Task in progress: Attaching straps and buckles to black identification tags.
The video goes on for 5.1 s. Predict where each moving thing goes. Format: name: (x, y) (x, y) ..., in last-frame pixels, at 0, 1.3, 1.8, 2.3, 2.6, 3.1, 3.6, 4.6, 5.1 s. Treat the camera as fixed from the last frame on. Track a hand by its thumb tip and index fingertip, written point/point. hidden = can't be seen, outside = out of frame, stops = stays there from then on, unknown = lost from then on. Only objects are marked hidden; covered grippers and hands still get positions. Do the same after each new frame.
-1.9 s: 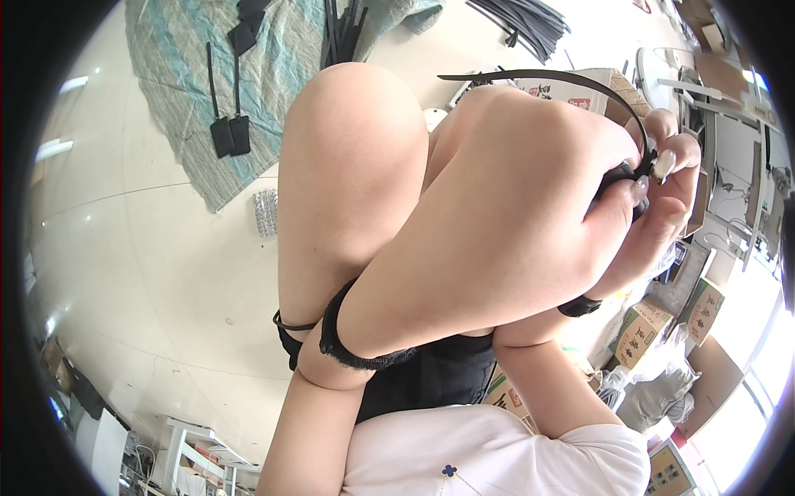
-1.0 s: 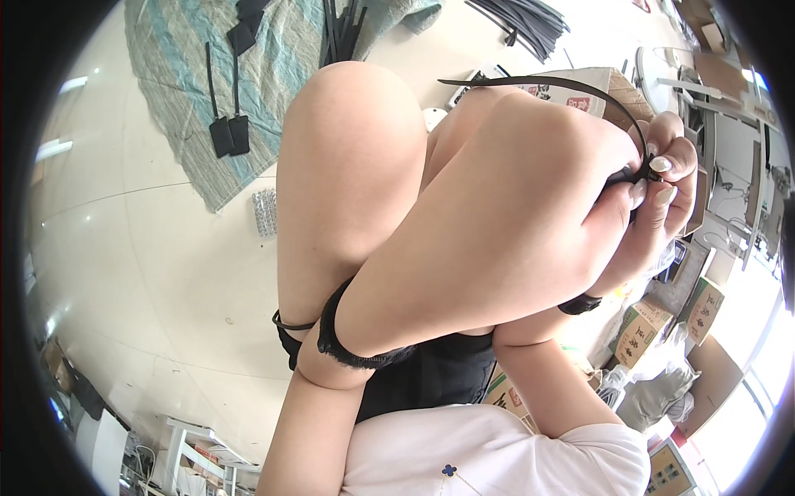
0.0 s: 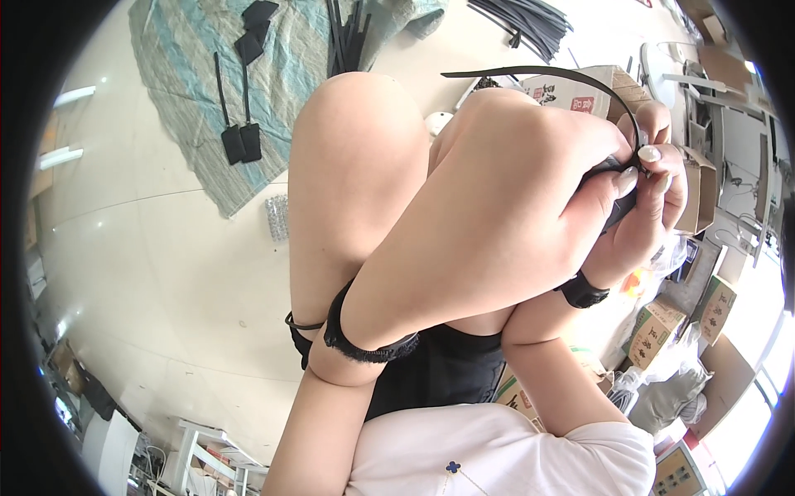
black tag with attached strap: (614, 188) (235, 143) stops
black leather strap: hidden hidden hidden hidden (329, 92) (328, 68) (278, 69) (210, 146) (213, 349)
left hand: (591, 181)/(598, 160) (206, 136)/(195, 111) (300, 132)/(291, 123) (327, 127)/(317, 129) (319, 116)/(316, 124) (265, 87)/(268, 72) (184, 101)/(177, 63) (111, 172)/(130, 185) unknown
right hand: (663, 179)/(639, 153) (584, 156)/(582, 145) (476, 181)/(479, 175) (482, 181)/(486, 176) (483, 170)/(487, 164) (612, 176)/(609, 180) (528, 199)/(536, 192) (533, 204)/(536, 203) (619, 231)/(616, 224)

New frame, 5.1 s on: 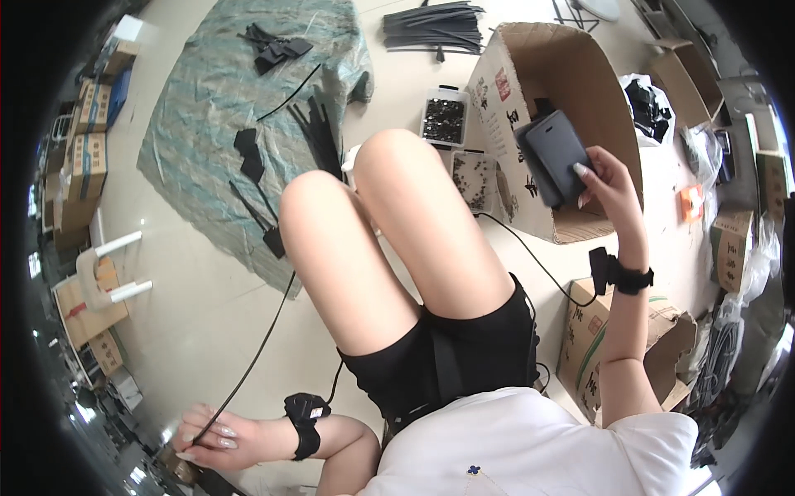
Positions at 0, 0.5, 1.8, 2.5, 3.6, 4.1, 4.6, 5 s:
black leather strap: (258, 353) (314, 350) (344, 322) (392, 339) (452, 348) (444, 377) (401, 394) (411, 372)
black identification tag: (539, 171) (421, 184) (296, 250) (319, 262) (354, 371) (359, 360) (342, 306) (368, 319)
black identification tag: (560, 154) (438, 162) (372, 221) stops
left hand: (180, 437)/(200, 440) (257, 434)/(276, 415) (294, 293)/(321, 276) (325, 304)/(323, 273) (307, 328)/(332, 324) (331, 322)/(289, 257) (335, 322)/(382, 257) (380, 338)/(393, 287)
right hand: (576, 168)/(574, 163) (461, 170)/(473, 166) (376, 330)/(359, 311) (411, 312)/(382, 286) (399, 338)/(406, 317) (413, 381)/(434, 342) (395, 386)/(395, 381) (390, 353)/(386, 346)

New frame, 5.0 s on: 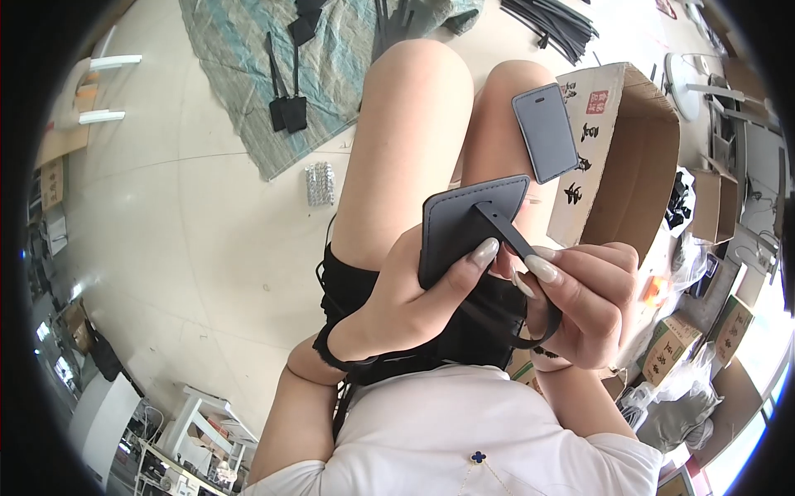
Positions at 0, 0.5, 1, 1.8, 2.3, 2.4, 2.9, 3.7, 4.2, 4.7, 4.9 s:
black leather strap: (550, 310) (535, 313) (635, 266) (534, 160) (542, 143) (536, 140) (437, 96) (418, 71) (448, 46) (568, 68) (552, 43)
black identification tag: (466, 229) (489, 261) (492, 312) (476, 263) (484, 261) (481, 256) (435, 199) (434, 133) (452, 125) (553, 141) (532, 132)
small metal screw: hidden hidden hidden hidden hidden hidden hidden hidden (525, 88) (650, 135) (605, 111)
left hand: (492, 257)/(504, 208) (479, 269)/(530, 203) (476, 306)/(541, 270) (492, 258)/(485, 236) (508, 240)/(501, 222) (503, 235)/(496, 222) (435, 168)/(429, 170) (431, 110)/(415, 136) (455, 98)/(440, 125) (567, 124)/(561, 109) (548, 109)/(544, 94)
right hand: (506, 281)/(545, 268) (509, 276)/(527, 265) (561, 306)/(517, 237) (504, 217)/(513, 225) (517, 181)/(526, 206) (512, 180)/(513, 197) (648, 121)/(632, 110) (497, 110)/(502, 109) (523, 87)/(523, 89) (644, 138)/(647, 131) (620, 115)/(601, 104)

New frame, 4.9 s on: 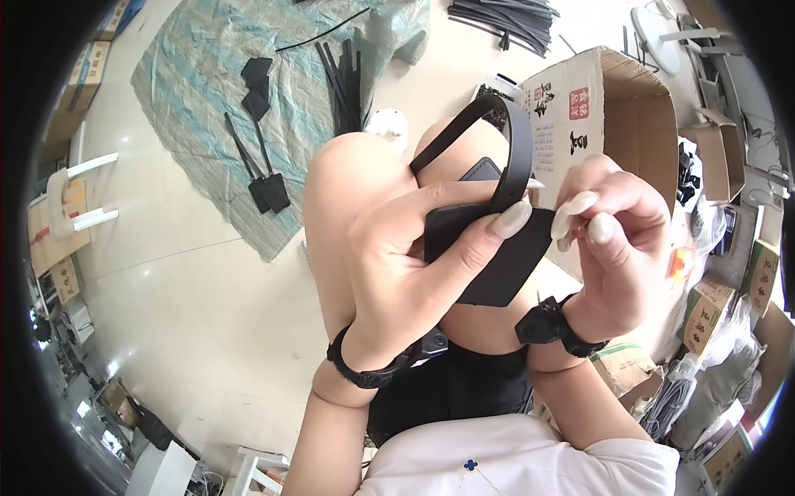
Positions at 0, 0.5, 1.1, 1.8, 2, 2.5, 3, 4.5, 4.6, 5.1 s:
black leather strap: (499, 105) (490, 97) (483, 92) (498, 104) (515, 115) (496, 169) (339, 160) (264, 189) (224, 227) (389, 197)
black identification tag: (491, 257) (481, 242) (507, 229) (514, 245) (525, 249) (465, 305) (438, 257) (429, 212) (395, 215) (479, 220)
small metal screw: (584, 222) (534, 208) (532, 210) hidden hidden hidden (392, 185) (374, 174) (331, 187) hidden
small metal stud cap: hidden hidden hidden hidden hidden hidden hidden (577, 151) (578, 157) (561, 209)
left hand: (508, 218)/(501, 190) (510, 225)/(495, 212) (500, 214)/(499, 183) (487, 234)/(505, 194) (493, 240)/(513, 204) (513, 289)/(540, 222) (409, 196)/(405, 177) (400, 183)/(235, 123) (364, 185)/(179, 158) (470, 186)/(452, 158)
right hand: (605, 230)/(579, 203) (547, 204)/(525, 205) (544, 205)/(523, 204) (532, 214)/(526, 168) (552, 215)/(525, 176) (533, 266)/(511, 229) (541, 154)/(542, 148) (579, 163)/(581, 160) (582, 169)/(585, 165) (572, 207)/(573, 194)

